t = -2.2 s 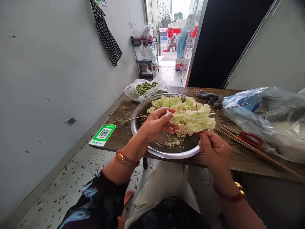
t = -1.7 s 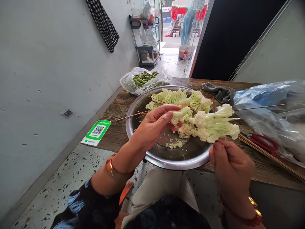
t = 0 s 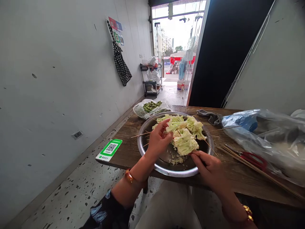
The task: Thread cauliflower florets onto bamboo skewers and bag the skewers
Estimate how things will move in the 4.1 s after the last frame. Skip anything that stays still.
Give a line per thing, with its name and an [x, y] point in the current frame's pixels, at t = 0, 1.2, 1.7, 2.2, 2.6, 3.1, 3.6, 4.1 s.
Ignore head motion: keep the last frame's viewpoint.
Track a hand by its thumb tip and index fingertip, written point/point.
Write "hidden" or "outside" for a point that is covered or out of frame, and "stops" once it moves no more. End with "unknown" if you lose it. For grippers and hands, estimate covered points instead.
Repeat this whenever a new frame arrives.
large cauliflower floret: [176, 126] [176, 128] [176, 132] [175, 127] [175, 127] [178, 127] [175, 129] [174, 134]
left hand: [174, 133]/[171, 120] [174, 135]/[174, 128] [175, 139]/[176, 132] [172, 133]/[171, 126] [171, 130]/[170, 124] [173, 129]/[171, 128] [172, 128]/[170, 129] [173, 131]/[171, 132]

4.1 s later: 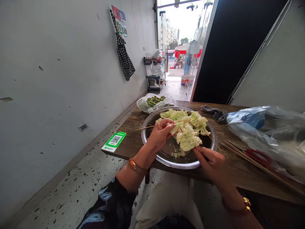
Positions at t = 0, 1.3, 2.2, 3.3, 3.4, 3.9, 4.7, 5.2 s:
bamboo skewer with cauliflower: [189, 139] [190, 138] [185, 137] [194, 131] [196, 132] [197, 133] stops
large cauliflower floret: [178, 128] [183, 128] [180, 128] [191, 122] [194, 123] [193, 124] [189, 122] [195, 121]
left hand: [177, 125]/[175, 126] [182, 127]/[183, 121] [182, 126]/[178, 129] [197, 124]/[192, 117] [200, 124]/[194, 117] [200, 127]/[193, 121] [196, 120]/[188, 114] [200, 120]/[192, 115]
right hand: [195, 151]/[191, 152] [196, 149]/[193, 152] [190, 149]/[185, 148] [194, 141]/[186, 136] [196, 140]/[187, 136] [196, 141]/[186, 142] stops

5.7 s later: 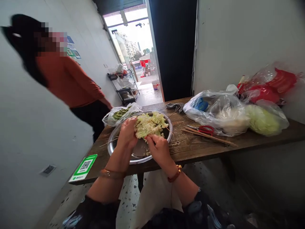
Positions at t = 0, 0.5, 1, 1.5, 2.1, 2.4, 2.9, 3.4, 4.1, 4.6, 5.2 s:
bamboo skewer with cauliflower: [146, 130] [149, 135] [162, 127] [162, 129] [163, 130] [165, 129] [166, 125] [159, 129] [153, 138] stops
large cauliflower floret: [142, 122] [143, 126] [157, 119] [157, 120] [160, 121] [161, 121] [162, 117] [154, 121] [147, 132] stops
small cauliflower piece: [158, 153] [158, 153] [158, 153] [159, 149] [160, 144] [157, 132] [152, 125] [150, 122] [144, 124] stops
left hand: [142, 119]/[138, 120] [142, 122]/[140, 125] [154, 143]/[157, 144] unknown
right hand: [149, 137]/[146, 142] [150, 141]/[147, 144] [164, 135]/[162, 136] [163, 136]/[161, 139] [164, 137]/[163, 142] [165, 137]/[164, 139] [167, 131]/[165, 134] [161, 138]/[159, 141] [156, 144]/[156, 147] stops

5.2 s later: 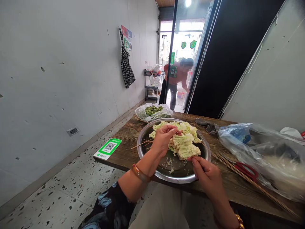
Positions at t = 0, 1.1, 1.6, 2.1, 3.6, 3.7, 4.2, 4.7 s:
large cauliflower floret: [183, 140] [184, 141] [185, 142] [185, 142] [183, 140] [183, 140] [183, 140] [192, 139]
small cauliflower piece: [176, 129] [176, 132] [177, 133] [178, 134] hidden [182, 133] [182, 133] hidden
left hand: [179, 129]/[177, 129] [179, 132]/[178, 133] [179, 133]/[179, 134] [182, 135]/[182, 137] unknown
right hand: [193, 160]/[187, 161] [193, 161]/[188, 162] [194, 161]/[188, 163] [195, 161]/[189, 164] [190, 160]/[184, 161] [189, 160]/[184, 162] [189, 159]/[184, 160] [204, 162]/[196, 165]

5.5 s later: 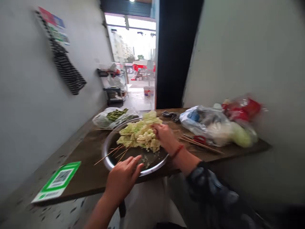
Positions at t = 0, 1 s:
bamboo skewer with cauliflower: [152, 122] [158, 124]
large cauliflower floret: [150, 116] [159, 118]
right hand: [152, 121]/[150, 130] [180, 147]/[176, 147]

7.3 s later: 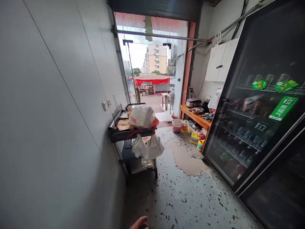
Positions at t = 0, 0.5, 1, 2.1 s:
small clear plastic bag: [155, 147] [155, 147] hidden [176, 164]

